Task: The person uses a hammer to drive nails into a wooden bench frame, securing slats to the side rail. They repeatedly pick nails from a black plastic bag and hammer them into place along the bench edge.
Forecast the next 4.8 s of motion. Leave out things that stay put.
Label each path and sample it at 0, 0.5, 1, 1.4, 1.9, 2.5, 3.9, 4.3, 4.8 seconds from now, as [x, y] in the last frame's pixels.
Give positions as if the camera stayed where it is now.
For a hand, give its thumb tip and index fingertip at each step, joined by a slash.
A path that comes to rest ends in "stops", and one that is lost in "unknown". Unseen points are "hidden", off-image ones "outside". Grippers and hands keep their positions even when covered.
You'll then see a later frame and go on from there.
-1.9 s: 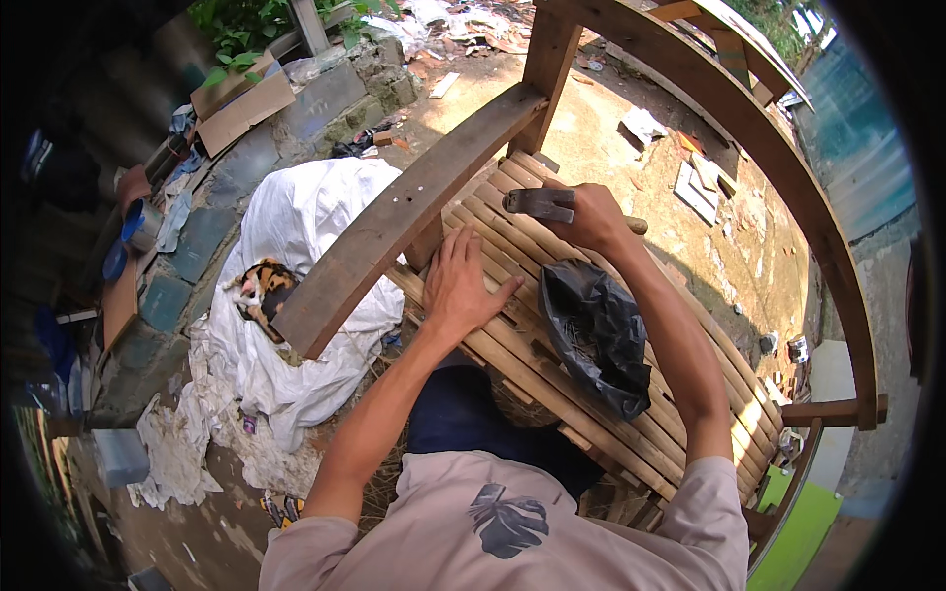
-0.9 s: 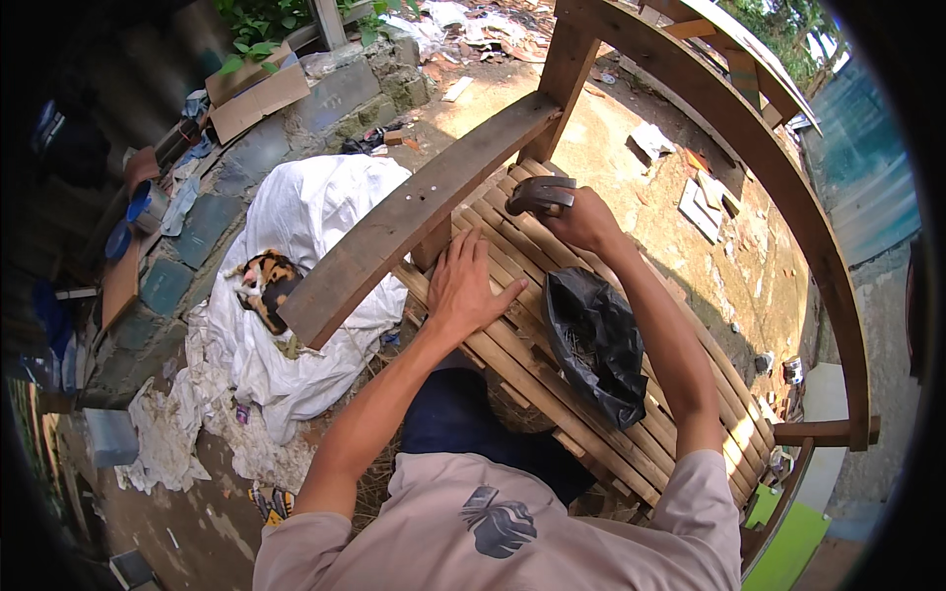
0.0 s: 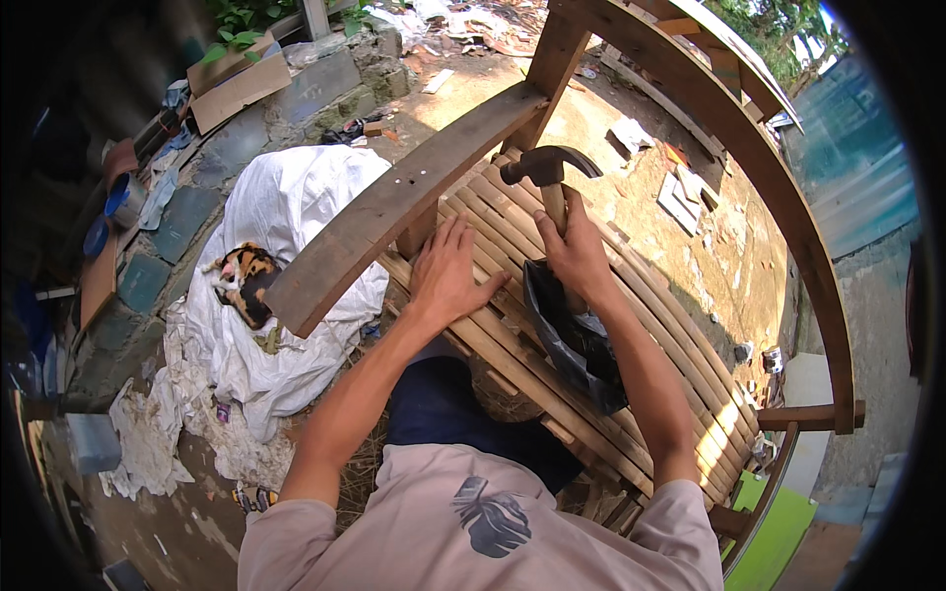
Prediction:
claw hammer with wooden handle: [554, 198] [522, 215] [532, 201] [536, 213] [511, 198] [519, 210] [644, 309] [628, 336] [626, 339]
black plastic bag of nails: [573, 340] [573, 340] [573, 340] [573, 340] [573, 340] [573, 340] [573, 340] [569, 318] [565, 314]
left hand: [503, 274]/[467, 223] [486, 260]/[468, 222] [466, 254]/[462, 225] [464, 255]/[463, 228] [462, 256]/[460, 227] [461, 263]/[458, 233] [498, 262]/[485, 238] [565, 341]/[566, 328] [566, 333]/[555, 331]
right hand: [537, 215]/[557, 193] [516, 240]/[532, 213] [520, 225]/[542, 203] [517, 238]/[540, 211] [507, 227]/[526, 197] [514, 238]/[529, 211] [611, 311]/[621, 309] [604, 342]/[609, 336] [606, 340]/[608, 337]

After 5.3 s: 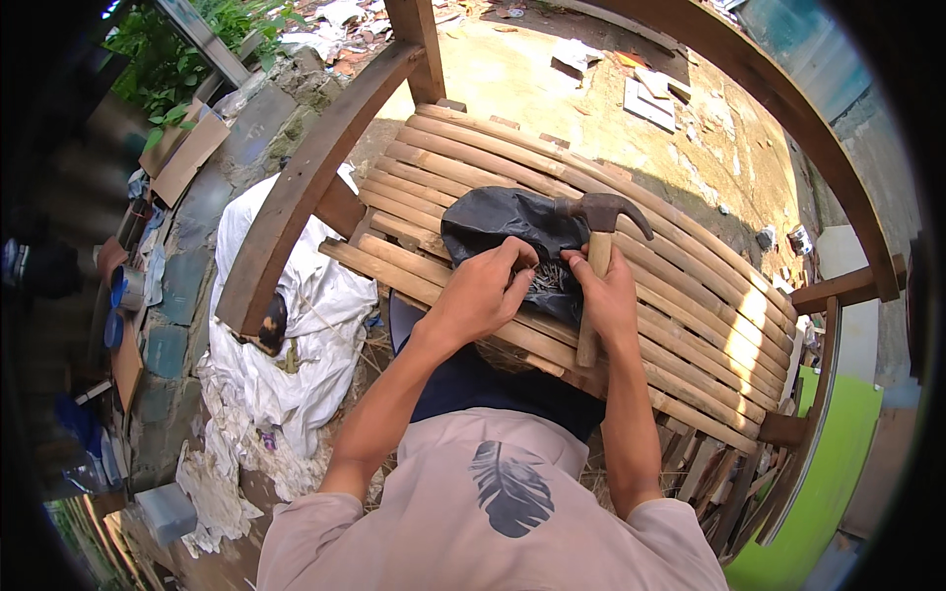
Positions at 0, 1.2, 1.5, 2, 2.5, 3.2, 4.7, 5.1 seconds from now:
claw hammer with wooden handle: [600, 248] [483, 145] [472, 151] [503, 185] [463, 152] [456, 161] [601, 140] [662, 227]
black plastic bag of nails: [517, 245] [523, 258] [523, 258] [523, 258] [523, 258] [523, 258] [554, 169] [563, 169]
left hand: [525, 270]/[523, 261] [387, 182]/[383, 183] [387, 176]/[383, 176] [388, 172]/[381, 172] [390, 177]/[387, 178] [383, 180]/[377, 180] [512, 133]/[510, 137] [502, 228]/[499, 222]
right hand: [577, 255]/[581, 253] [460, 168]/[465, 173] [462, 175]/[473, 172] [491, 211]/[508, 198] [453, 178]/[471, 167] [446, 185]/[462, 177] [585, 160]/[606, 159] [627, 239]/[654, 235]

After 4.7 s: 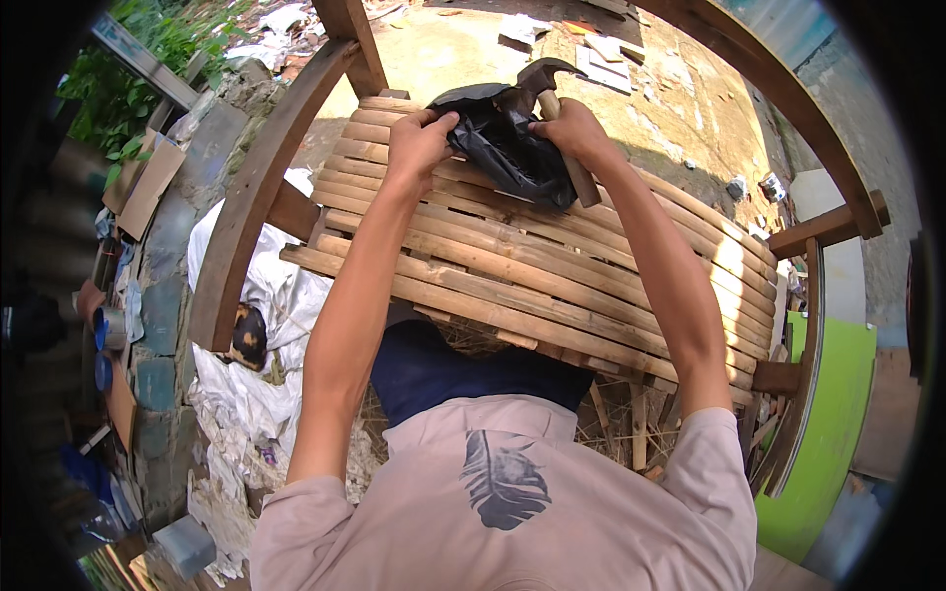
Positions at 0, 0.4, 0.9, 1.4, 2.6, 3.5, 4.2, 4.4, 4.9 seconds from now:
claw hammer with wooden handle: [548, 106] [621, 186] [599, 247] [584, 260] [401, 145] [409, 150] [394, 152] stops
left hand: [454, 112]/[454, 116] [453, 208]/[451, 203] [499, 260]/[503, 252] [501, 262]/[505, 254] [338, 180]/[334, 176] [336, 179]/[322, 182] [336, 177]/[334, 175] stops
right hand: [534, 128]/[556, 125] [586, 202]/[614, 194] [590, 268]/[609, 251] [599, 274]/[606, 261] [384, 167]/[400, 159] [391, 172]/[394, 166] [395, 180]/[402, 168] stops

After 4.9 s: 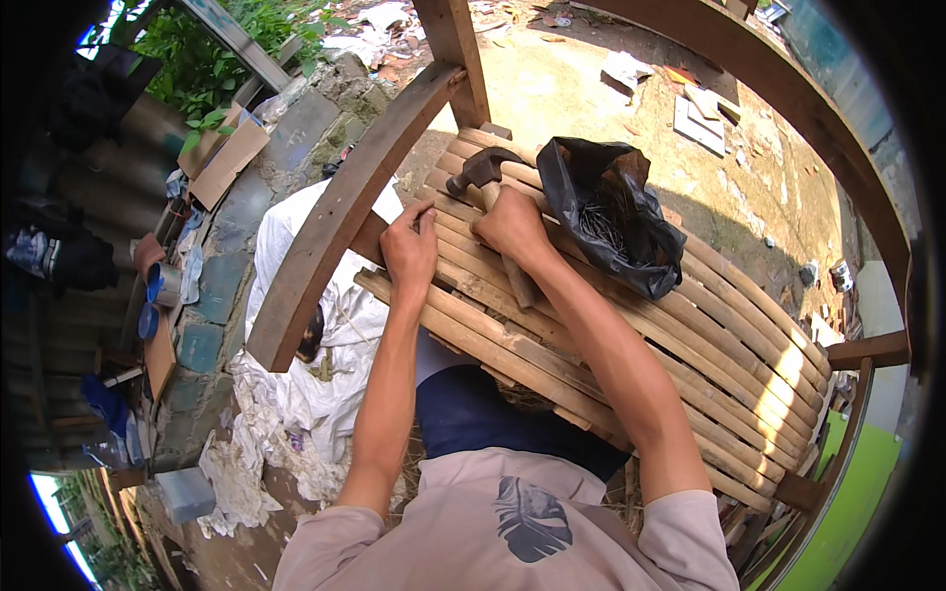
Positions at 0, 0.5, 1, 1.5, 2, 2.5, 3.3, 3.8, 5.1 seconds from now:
claw hammer with wooden handle: [489, 194] [491, 193] [494, 192] [493, 192] [494, 192] [498, 192] [466, 194] [471, 188] [472, 198]
left hand: [430, 212]/[428, 205] [432, 211]/[429, 201] [435, 210]/[430, 201] [431, 210]/[428, 203] [432, 212]/[428, 207] [437, 208]/[433, 204] [441, 211]/[440, 204] [440, 214]/[440, 205] [468, 244]/[425, 210]
right hand: [479, 224]/[495, 213] [480, 224]/[497, 215] [480, 223]/[499, 217] [478, 223]/[499, 214] [476, 218]/[499, 216] [473, 206]/[500, 208] [462, 208]/[480, 188] [466, 210]/[481, 191] [475, 221]/[488, 201]

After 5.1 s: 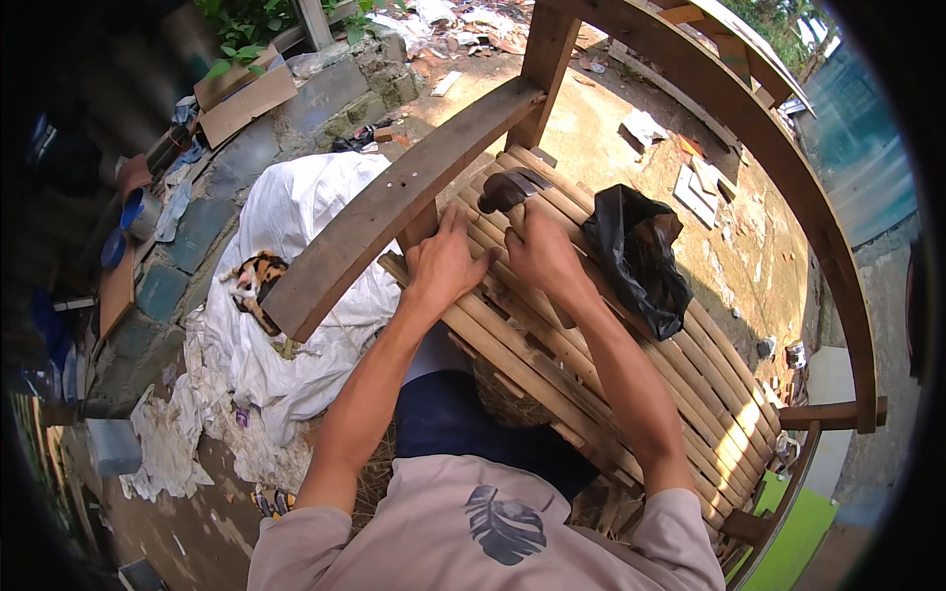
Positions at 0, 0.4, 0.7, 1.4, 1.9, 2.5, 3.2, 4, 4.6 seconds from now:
claw hammer with wooden handle: [514, 211] [523, 205] [512, 203] [522, 196] [506, 211] [502, 205] [493, 210] [582, 308] [560, 329]
left hand: [494, 253]/[458, 210] [491, 255]/[454, 209] [494, 269]/[454, 211] [495, 284]/[451, 208] [497, 286]/[454, 210] [489, 283]/[450, 209] [486, 279]/[445, 206] [536, 264]/[523, 236] [598, 262]/[600, 248]
right hand: [513, 234]/[526, 218] [515, 225]/[528, 210] [512, 231]/[524, 216] [515, 226]/[527, 212] [513, 241]/[523, 221] [510, 239]/[518, 223] [503, 237]/[513, 217] [566, 326]/[574, 325] [556, 350]/[567, 334]

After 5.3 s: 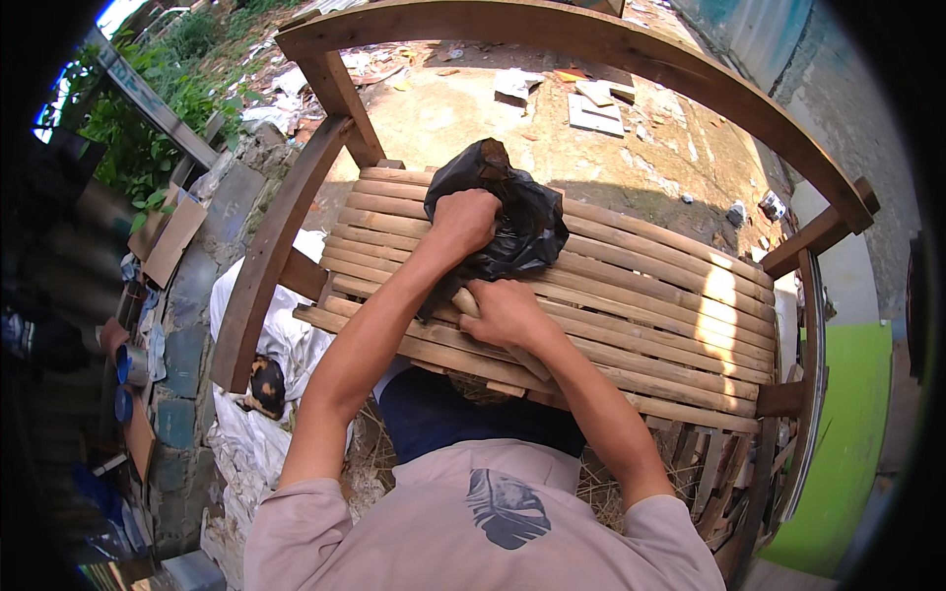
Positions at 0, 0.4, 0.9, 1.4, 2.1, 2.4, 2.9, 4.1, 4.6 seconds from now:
claw hammer with wooden handle: [463, 300] [463, 299] [475, 299] [479, 297] [473, 297] [429, 258] [374, 228] [360, 234] [365, 217]
left hand: [493, 225]/[492, 217] [488, 221]/[479, 212] [390, 272]/[394, 254] [343, 255]/[341, 248] [346, 252]/[338, 238] [348, 254]/[325, 232] [349, 253]/[326, 232] [353, 254]/[321, 233] [355, 263]/[332, 246]
right hand: [466, 319]/[475, 297] [465, 319]/[476, 298] [472, 319]/[486, 300] [474, 318]/[491, 299] [468, 316]/[485, 301] [415, 277]/[438, 267] [365, 245]/[387, 230] [366, 247]/[374, 229] [367, 238]/[380, 219]

